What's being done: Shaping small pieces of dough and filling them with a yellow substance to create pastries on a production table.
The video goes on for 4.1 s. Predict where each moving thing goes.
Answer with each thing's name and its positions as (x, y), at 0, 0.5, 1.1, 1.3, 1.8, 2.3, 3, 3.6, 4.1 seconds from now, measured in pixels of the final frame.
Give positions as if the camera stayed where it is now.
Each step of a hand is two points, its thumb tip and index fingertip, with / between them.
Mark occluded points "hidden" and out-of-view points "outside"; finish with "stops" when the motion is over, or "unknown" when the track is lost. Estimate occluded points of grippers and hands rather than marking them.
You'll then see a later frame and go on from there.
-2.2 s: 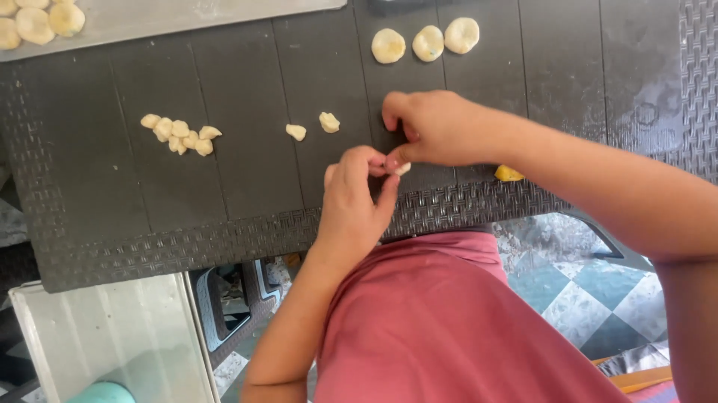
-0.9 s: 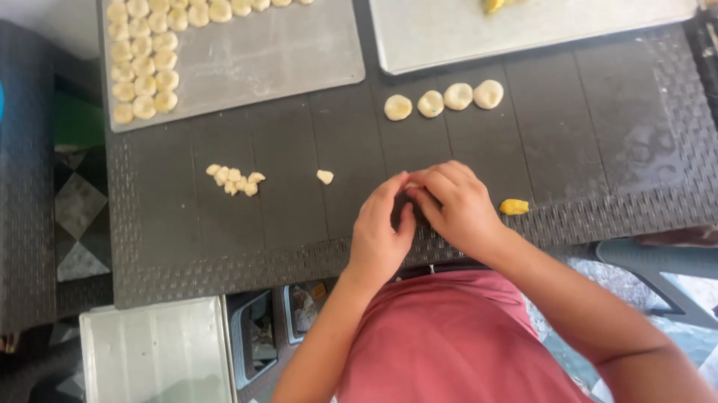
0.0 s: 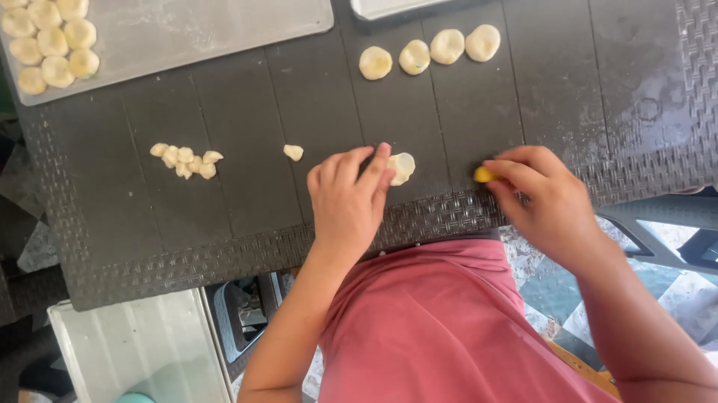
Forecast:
pale dough piece: (399, 168) (399, 168) (392, 172) (387, 167) (368, 174) (370, 171) (373, 176) (374, 182) (330, 73)
yellow filling lump: (484, 175) (397, 165) hidden hidden hidden hidden hidden hidden hidden
left hand: (394, 175)/(387, 154) (391, 163)/(389, 164) (389, 183)/(385, 157) (390, 184)/(375, 156) (378, 191)/(373, 176) (375, 176)/(355, 149) (378, 189)/(357, 157) (300, 157)/(291, 144) (354, 177)/(336, 157)
right hand: (494, 180)/(487, 167) (411, 174)/(405, 167) (391, 187)/(394, 165) (393, 168)/(393, 156) (382, 179)/(377, 167) (387, 175)/(385, 144) (375, 180)/(374, 144) (377, 190)/(372, 173) (354, 168)/(354, 152)

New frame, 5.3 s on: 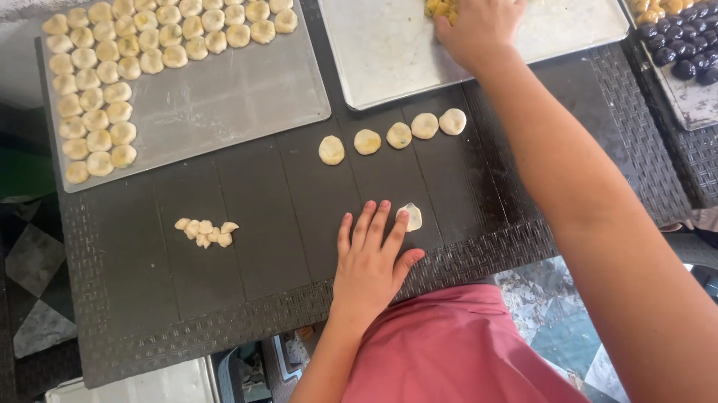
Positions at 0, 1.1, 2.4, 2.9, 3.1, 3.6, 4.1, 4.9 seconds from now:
pale dough piece: (409, 217) (409, 217) (409, 217) (409, 217) (408, 217) (412, 212) (408, 227) (377, 223)
bunch of yellow filling lumps: hidden outside (491, 151) (502, 154) stops
yellow filling lump: hidden hidden hidden (500, 128) (437, 195) hidden hidden hidden
left hand: (421, 253)/(405, 215) (415, 251)/(400, 218) (418, 252)/(406, 217) (422, 262)/(411, 220) (409, 227)/(400, 215) (414, 225)/(405, 215) (400, 238)/(395, 218) (380, 238)/(379, 229)
right hand: (442, 16)/(459, 1) (432, 20)/(439, 5) (487, 130)/(499, 127) (490, 142)/(496, 124) (432, 203)/(431, 186) (411, 219)/(404, 203) (409, 240)/(405, 216) (384, 225)/(376, 209)

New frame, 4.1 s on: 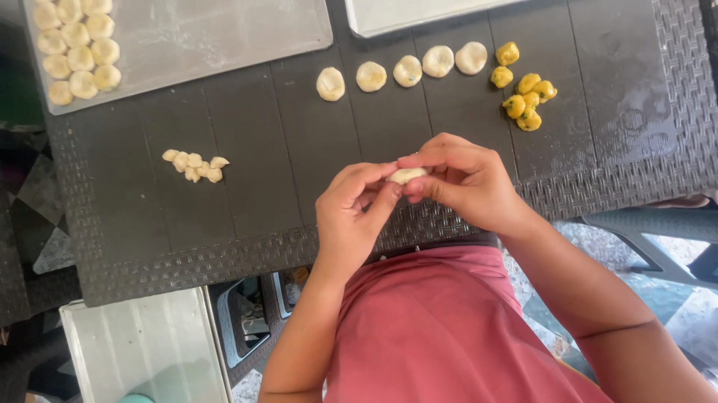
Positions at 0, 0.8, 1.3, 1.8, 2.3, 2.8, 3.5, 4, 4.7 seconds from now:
pale dough piece: (406, 176) (376, 171) (379, 177) (386, 178) (353, 158) (296, 102) stops
pale dough piece: hidden hidden hidden hidden hidden (402, 158) (403, 168) (410, 169) (403, 172)
pale dough piece: hidden hidden hidden hidden hidden (339, 174) (310, 167) stops
left hand: (396, 187)/(393, 164) (377, 186)/(376, 177) (378, 185)/(359, 150) (352, 187)/(347, 162) (217, 176)/(214, 175) (337, 182)/(335, 172) (417, 213)/(403, 159) (404, 167)/(405, 162) (408, 181)/(403, 156)
right hand: (407, 190)/(404, 163) (382, 173)/(375, 155) (371, 176)/(375, 146) (380, 183)/(374, 152) (357, 157)/(351, 150) (389, 175)/(385, 161) (413, 195)/(409, 155) (508, 61)/(496, 61) (403, 174)/(408, 159)

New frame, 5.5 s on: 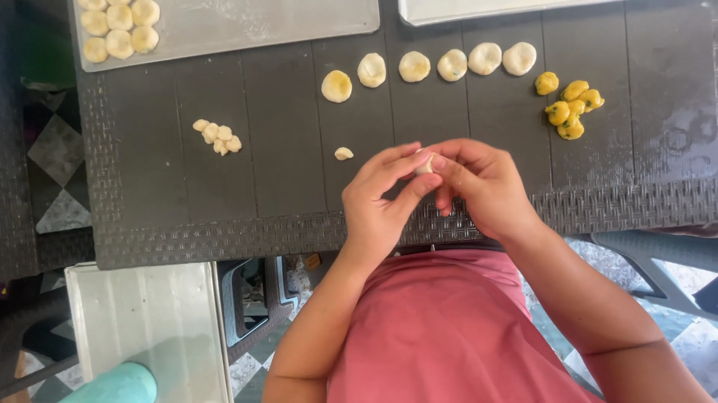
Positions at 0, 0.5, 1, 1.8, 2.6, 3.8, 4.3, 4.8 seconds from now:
pale dough piece: (425, 165) (423, 172) (422, 178) (424, 175) (304, 101) stops
pale dough piece: (343, 153) (343, 153) (343, 153) (343, 153) (343, 153) (343, 153) (436, 168) (431, 168)
yellow filling lump: (546, 83) (546, 83) (546, 83) (546, 83) (546, 83) (545, 82) (457, 158) (441, 165)
left hand: (436, 178)/(424, 153) (424, 171)/(421, 157) (430, 187)/(413, 148) (415, 168)/(409, 161) (365, 163)/(359, 152) (439, 209)/(438, 167) (430, 165)/(428, 164) (433, 181)/(426, 160)
right hand: (436, 162)/(425, 156) (434, 171)/(422, 160) (423, 178)/(427, 140) (425, 154)/(429, 125) (459, 176)/(458, 160) (532, 94)/(543, 74) (455, 166)/(461, 142) (432, 170)/(437, 152)

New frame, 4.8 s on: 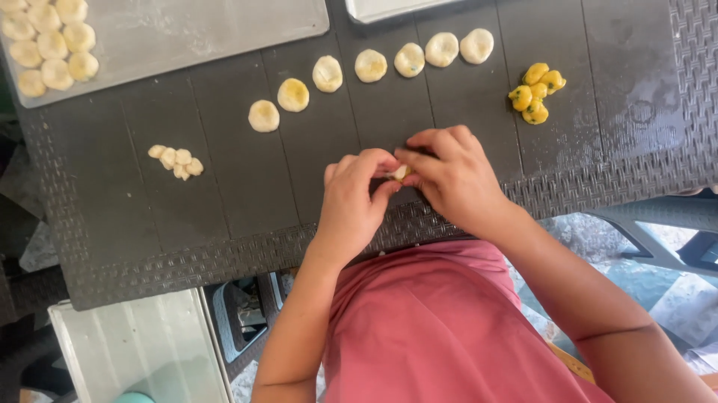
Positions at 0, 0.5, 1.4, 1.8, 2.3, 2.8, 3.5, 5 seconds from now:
pale dough piece: (401, 172) (394, 178) (382, 183) (379, 191) (380, 189) (362, 154) (337, 104) (337, 104)
yellow filling lump: (406, 172) (388, 182) hidden hidden hidden hidden hidden hidden
left hand: (403, 186)/(393, 166) (387, 190)/(376, 159) (385, 188)/(374, 176) (386, 205)/(367, 169) (264, 169)/(258, 170) (196, 167)/(182, 164) (365, 174)/(370, 154) (395, 167)/(390, 148)
right hand: (401, 175)/(404, 156) (398, 180)/(396, 163) (387, 184)/(379, 169) (383, 193)/(379, 159) (376, 194)/(373, 170) (360, 146)/(353, 129) (399, 161)/(406, 144) (518, 106)/(555, 87)

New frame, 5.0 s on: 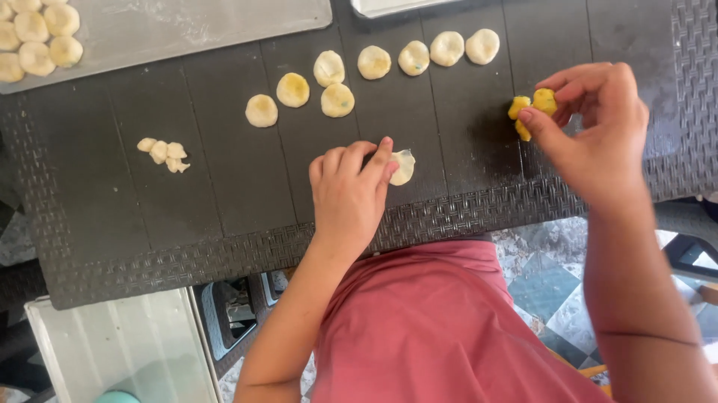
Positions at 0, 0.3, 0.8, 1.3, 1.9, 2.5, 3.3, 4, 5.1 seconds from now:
pale dough piece: (401, 167) (403, 167) (399, 178) (425, 181) (393, 161) (384, 164) (384, 171) (378, 97) (378, 97)
pale dough piece: hidden hidden hidden hidden hidden hidden hidden (242, 165) (367, 212)
yellow filling lump: (544, 101) (429, 156) (404, 174) hidden hidden hidden hidden hidden hidden
left hand: (394, 167)/(391, 148) (397, 158)/(394, 160) (399, 172)/(402, 169) (411, 194)/(415, 177) (393, 179)/(390, 157) (389, 170)/(382, 144) (254, 165)/(257, 161) (244, 173)/(241, 168) (295, 201)/(299, 195)
right hand: (522, 110)/(561, 92) (414, 164)/(424, 141) (413, 182)/(408, 163) (436, 177)/(435, 150) (413, 167)/(404, 152) (394, 168)/(394, 145) (389, 165)/(373, 144) (369, 160)/(369, 153) (367, 217)/(362, 204)

